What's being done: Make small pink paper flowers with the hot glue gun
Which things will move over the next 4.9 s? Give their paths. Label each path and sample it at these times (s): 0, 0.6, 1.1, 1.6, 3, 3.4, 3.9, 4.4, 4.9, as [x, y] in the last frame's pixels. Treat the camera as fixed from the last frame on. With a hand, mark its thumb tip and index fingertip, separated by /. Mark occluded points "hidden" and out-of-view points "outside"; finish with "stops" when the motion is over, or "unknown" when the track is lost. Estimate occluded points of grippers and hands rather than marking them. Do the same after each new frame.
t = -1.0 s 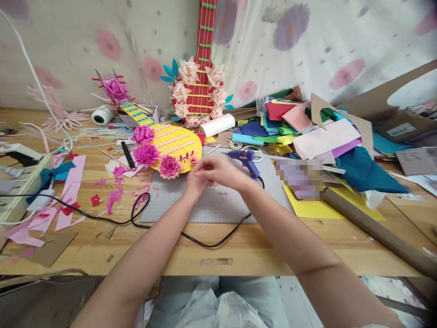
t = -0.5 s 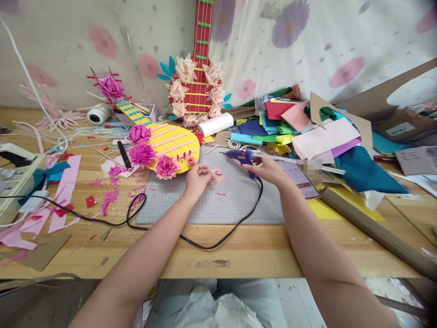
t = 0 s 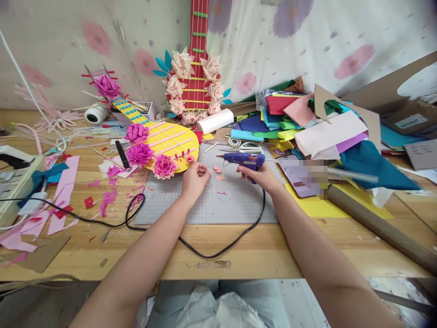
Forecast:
blue hot glue gun: [247, 161] [238, 169] [237, 168] [237, 168] [238, 168] [237, 168] [249, 156] stops
right hand: [238, 166]/[240, 169] [232, 176]/[233, 176] [231, 176]/[233, 175] [232, 176]/[232, 175] [232, 175]/[230, 172] [232, 176]/[230, 172] [239, 161]/[243, 163] [238, 161]/[249, 159] [216, 167]/[218, 166]

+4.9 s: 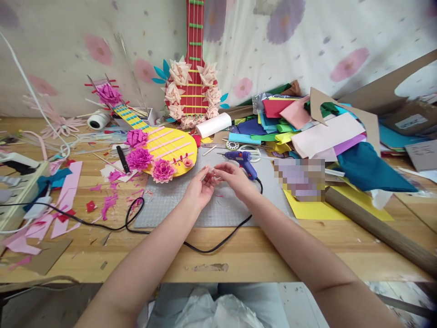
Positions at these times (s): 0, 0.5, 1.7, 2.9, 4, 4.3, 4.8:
small pink paper petal: [212, 172] [205, 168] [198, 165] [194, 161] [189, 161] [189, 161] hidden
left hand: [209, 169]/[207, 166] [205, 167]/[204, 165] [186, 159]/[185, 142] [188, 158]/[182, 142] [186, 159]/[183, 143] [186, 159]/[184, 143] [181, 153]/[178, 138]
right hand: [213, 171]/[215, 170] [204, 165]/[207, 168] [199, 164]/[201, 158] [196, 162]/[197, 155] [191, 163]/[189, 157] [191, 163]/[188, 156] [195, 164]/[195, 154]

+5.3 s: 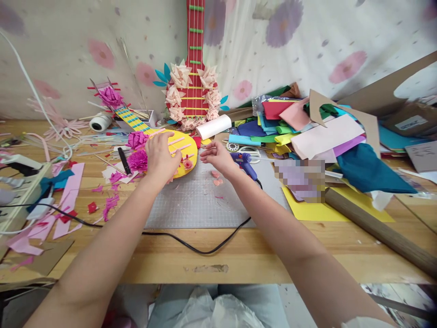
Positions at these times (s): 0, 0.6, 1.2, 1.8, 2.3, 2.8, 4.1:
left hand: [178, 150]/[176, 136] [218, 182]/[217, 177] [217, 179]/[215, 179] [214, 177]/[212, 174] [215, 176]/[212, 174] [215, 176]/[211, 172] [214, 174]/[209, 171]
right hand: [205, 160]/[207, 150] [224, 179]/[224, 178] [223, 175]/[223, 175] [218, 175]/[220, 174] stops

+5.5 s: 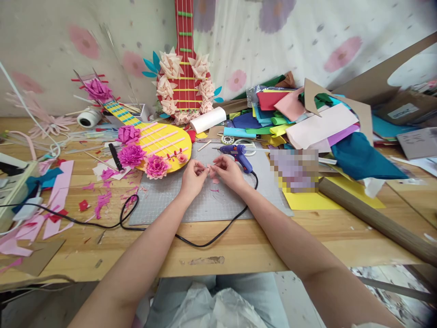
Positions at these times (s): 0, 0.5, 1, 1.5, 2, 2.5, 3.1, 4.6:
blue hot glue gun: [237, 153] [237, 153] [237, 153] [248, 145] [229, 153] [230, 149] [234, 157] [230, 166]
small pink paper petal: [210, 169] [209, 168] [206, 169] [207, 171] [219, 166] [214, 169] [205, 168] [201, 168]
left hand: [209, 168]/[202, 167] [211, 169]/[200, 165] [209, 169]/[196, 167] [210, 170]/[202, 169] [216, 172]/[219, 170] [213, 170]/[213, 165] [208, 166]/[202, 168] [201, 168]/[199, 169]
right hand: [210, 165]/[214, 163] [214, 164]/[219, 164] [241, 162]/[248, 159] [239, 153]/[241, 154] [220, 163]/[223, 160] [219, 167]/[223, 161] [224, 166]/[227, 165] [223, 172]/[224, 171]

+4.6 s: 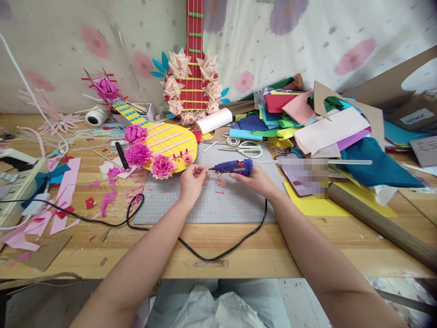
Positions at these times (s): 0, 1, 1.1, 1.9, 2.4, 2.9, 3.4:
blue hot glue gun: [236, 168] [236, 167] [236, 167] [236, 167] [247, 155] [245, 157] [245, 158]
small pink paper petal: [207, 169] [207, 169] [207, 169] [208, 170] [209, 167] [166, 139] [173, 153]
left hand: [207, 169]/[205, 170] [208, 170]/[206, 171] [208, 170]/[207, 171] [208, 169]/[206, 170] [211, 165]/[206, 168] [169, 138]/[163, 139] [174, 155]/[171, 152]
right hand: [229, 174]/[229, 173] [229, 173]/[229, 171] [229, 173]/[229, 171] [230, 174]/[230, 173] [238, 159]/[242, 161] [244, 169]/[256, 163] [194, 170]/[198, 153]

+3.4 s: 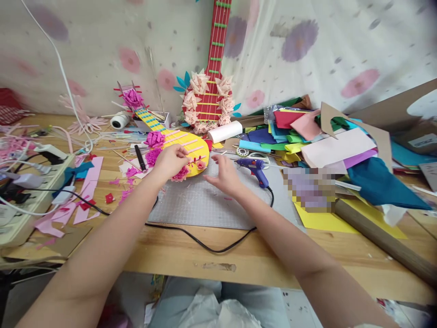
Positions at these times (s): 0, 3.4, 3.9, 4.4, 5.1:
small pink paper flower: [201, 165] hidden hidden [205, 167] [218, 166]
right hand: [206, 176]/[211, 160] [202, 170]/[203, 155] [201, 169]/[203, 155] [202, 169]/[205, 155] [222, 166]/[223, 160]

